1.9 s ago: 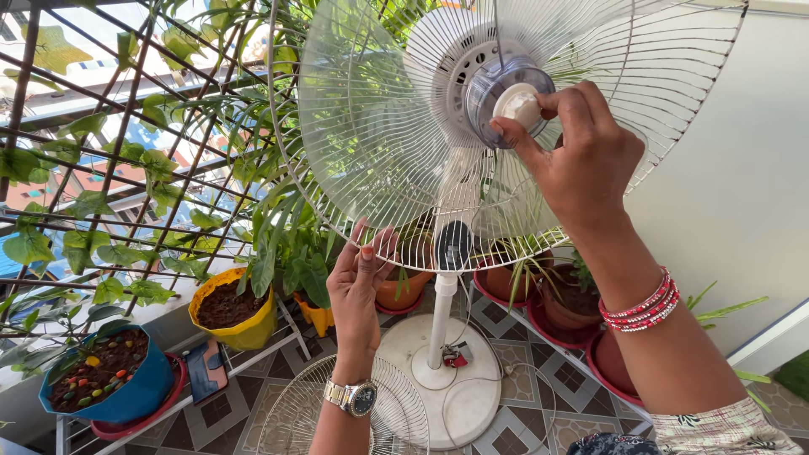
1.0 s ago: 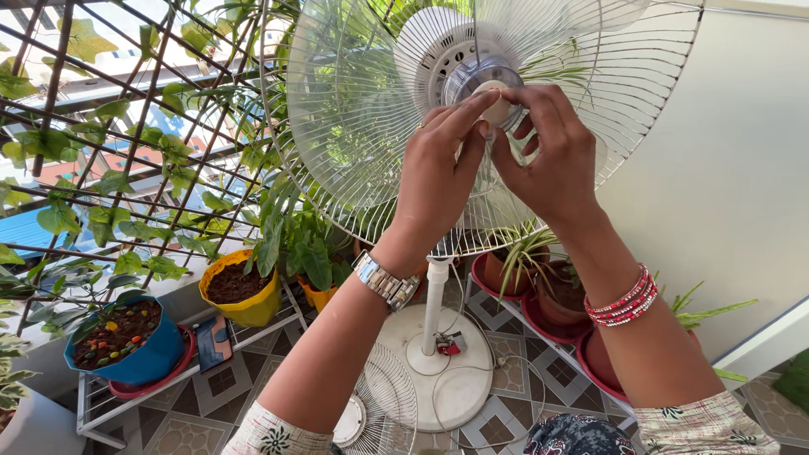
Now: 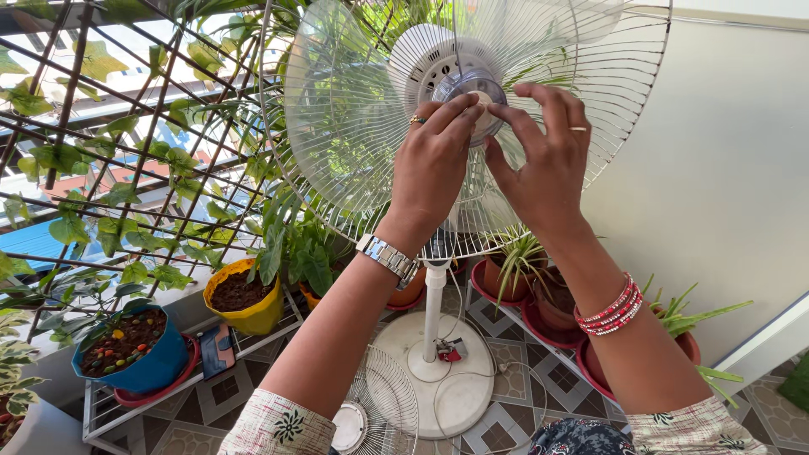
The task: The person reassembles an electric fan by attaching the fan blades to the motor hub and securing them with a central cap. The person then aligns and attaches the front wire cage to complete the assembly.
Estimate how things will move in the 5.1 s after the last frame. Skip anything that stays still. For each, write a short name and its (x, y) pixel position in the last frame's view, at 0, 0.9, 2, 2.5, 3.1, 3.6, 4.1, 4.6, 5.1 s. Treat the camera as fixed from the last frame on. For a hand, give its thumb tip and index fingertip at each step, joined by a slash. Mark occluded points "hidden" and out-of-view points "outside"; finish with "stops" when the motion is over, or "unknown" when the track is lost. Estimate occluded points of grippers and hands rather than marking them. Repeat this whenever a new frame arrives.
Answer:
left hand: (469, 136)/(480, 106) (461, 135)/(478, 102) (491, 137)/(493, 104) (473, 143)/(490, 105) (460, 143)/(473, 113) (468, 138)/(478, 108) (459, 143)/(480, 108) (463, 142)/(481, 108) (465, 136)/(479, 93)
right hand: (490, 140)/(499, 107) (481, 144)/(495, 110) (582, 113)/(597, 94) (616, 153)/(595, 146) (620, 170)/(599, 161) (614, 166)/(629, 148) (486, 141)/(486, 104) (487, 134)/(488, 102) (481, 137)/(487, 100)

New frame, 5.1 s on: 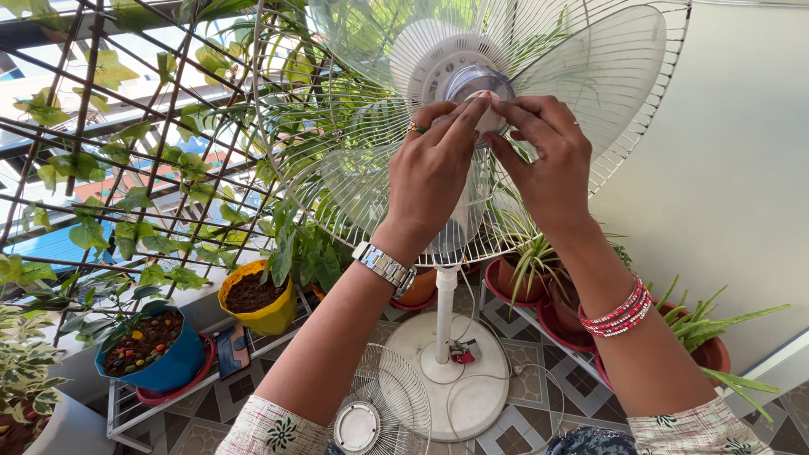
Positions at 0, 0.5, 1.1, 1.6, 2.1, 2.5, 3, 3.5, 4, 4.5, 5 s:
white fan blade cap: (484, 110) (490, 111) (493, 108) (483, 111) (473, 110) (459, 112) (459, 113) (467, 110) (463, 106) (461, 110) (481, 120)
translucent three-blade fan rotor: (479, 101) (484, 104) (484, 103) (474, 104) (464, 103) (454, 103) (454, 103) (461, 102) (457, 99) (458, 103) (479, 109)
left hand: (473, 137)/(486, 91) (479, 139)/(489, 110) (474, 143)/(493, 105) (411, 157)/(413, 132) (337, 232)/(339, 200) (324, 214)/(344, 185) (330, 226)/(340, 201) (412, 244)/(393, 206) (427, 223)/(408, 179) (407, 227)/(396, 192) (460, 149)/(478, 81)
right hand: (490, 137)/(495, 97) (540, 116)/(537, 60) (513, 146)/(515, 117) (494, 135)/(498, 102) (472, 130)/(477, 94) (457, 133)/(474, 103) (462, 137)/(454, 102) (470, 134)/(475, 91) (463, 127)/(464, 89) (462, 133)/(464, 100) (479, 136)/(480, 106)

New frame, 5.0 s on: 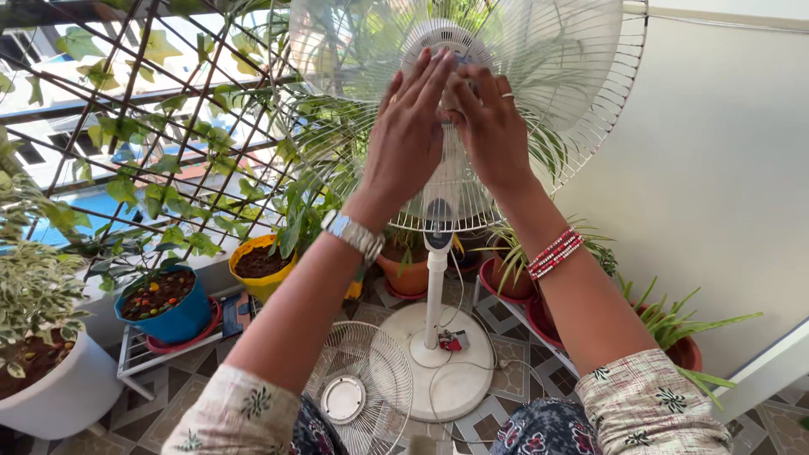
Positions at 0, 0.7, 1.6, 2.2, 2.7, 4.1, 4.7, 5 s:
translucent three-blade fan rotor: (450, 86) (437, 82) (435, 79) (442, 83) stops
left hand: (430, 118)/(445, 58) (409, 105)/(430, 74) (368, 169)/(374, 140) (409, 204)/(435, 218) (408, 204)/(430, 199) stops

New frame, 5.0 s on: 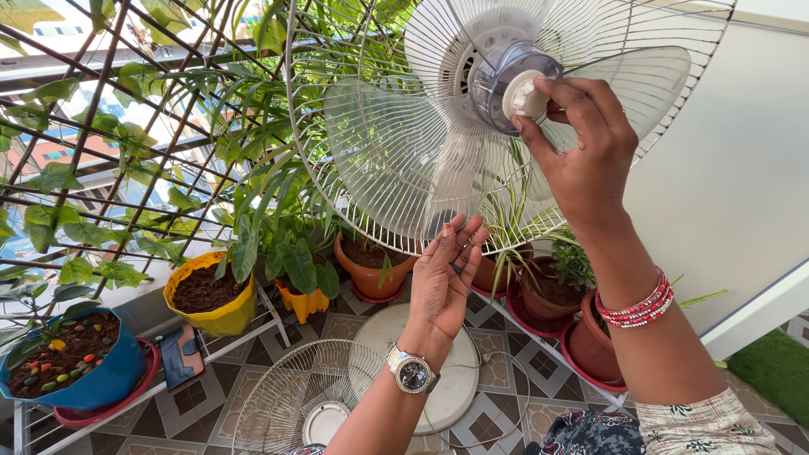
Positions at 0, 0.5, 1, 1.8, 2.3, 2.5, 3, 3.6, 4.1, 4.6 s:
white fan blade cap: (526, 97) (521, 98) (535, 101) (548, 84) (561, 82) (560, 83) (560, 86) (557, 87) (555, 85) (550, 87)
translucent three-blade fan rotor: (517, 87) (515, 89) (536, 90) (585, 78) stops
left hand: (446, 230)/(461, 218) (513, 258)/(524, 231) (537, 136)/(537, 62) (523, 129)/(561, 75) (509, 124)/(549, 73) (509, 123)/(546, 70) (514, 117)/(534, 76) (516, 121)/(540, 78) (518, 122)/(552, 73) (514, 138)/(549, 75)
right hand: (517, 118)/(538, 81) (514, 122)/(529, 88) (537, 142)/(571, 79) (531, 199)/(547, 145) (536, 181)/(559, 127) (534, 179)/(555, 127) (540, 168)/(565, 130) (557, 170)/(564, 153) (550, 173)/(556, 157) (543, 175)/(550, 152)

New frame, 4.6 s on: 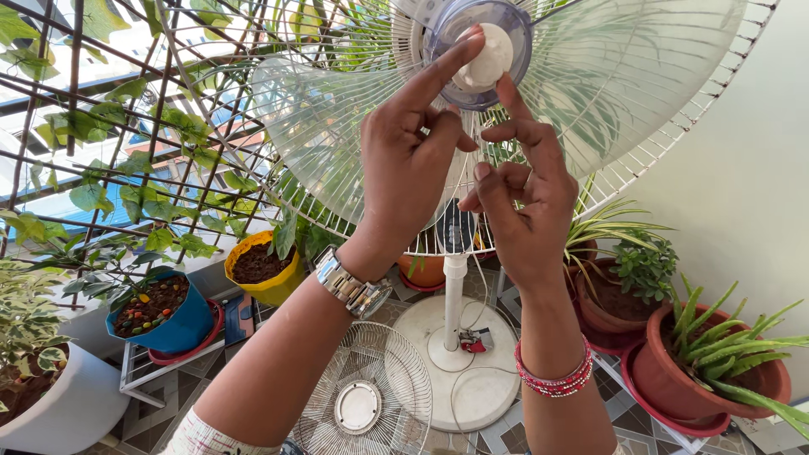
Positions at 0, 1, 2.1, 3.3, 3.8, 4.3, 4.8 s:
white fan blade cap: (482, 57) (490, 57) (506, 50) (489, 49) (495, 54) (490, 51) (486, 56)
left hand: (449, 119)/(473, 43) (443, 153)/(465, 81) (452, 153)/(482, 85) (441, 151)/(466, 73) (448, 148)/(468, 73) (446, 140)/(466, 73) (443, 119)/(459, 45)
right hand: (484, 162)/(493, 135) (478, 172)/(475, 158) (483, 159)/(479, 149) (483, 158)/(480, 119) (504, 158)/(506, 147) (491, 165)/(489, 154) (496, 166)/(499, 128)

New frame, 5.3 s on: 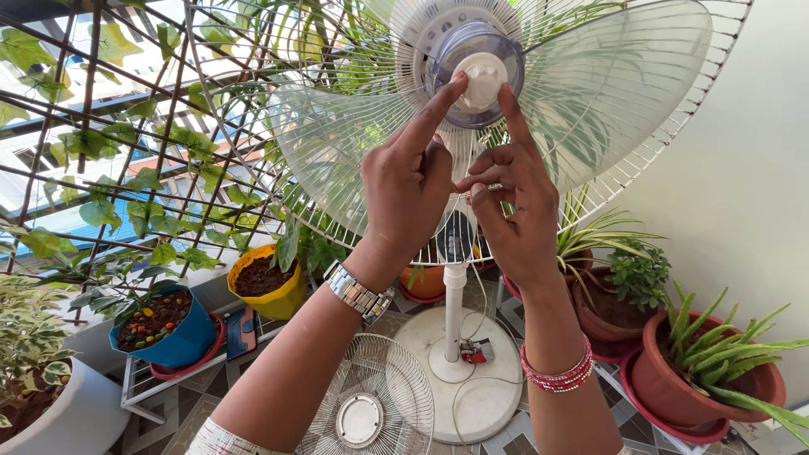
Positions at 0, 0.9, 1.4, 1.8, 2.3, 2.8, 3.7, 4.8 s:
white fan blade cap: (480, 82) (476, 80) (475, 78) (476, 78) (487, 80) (490, 82) (465, 89) (464, 86)
left hand: (436, 146)/(456, 77) (451, 144)/(446, 52) (447, 140)/(447, 55) (451, 145)/(449, 58) (454, 150)/(454, 69) (453, 144)/(463, 66) (467, 121)/(467, 75) (478, 111)/(461, 59)
right hand: (477, 184)/(473, 165) (469, 195)/(469, 167) (468, 190)/(468, 179) (463, 190)/(470, 166) (474, 178)/(481, 173) (595, 154)/(608, 144) (678, 134)/(635, 129) (676, 134)/(638, 125)

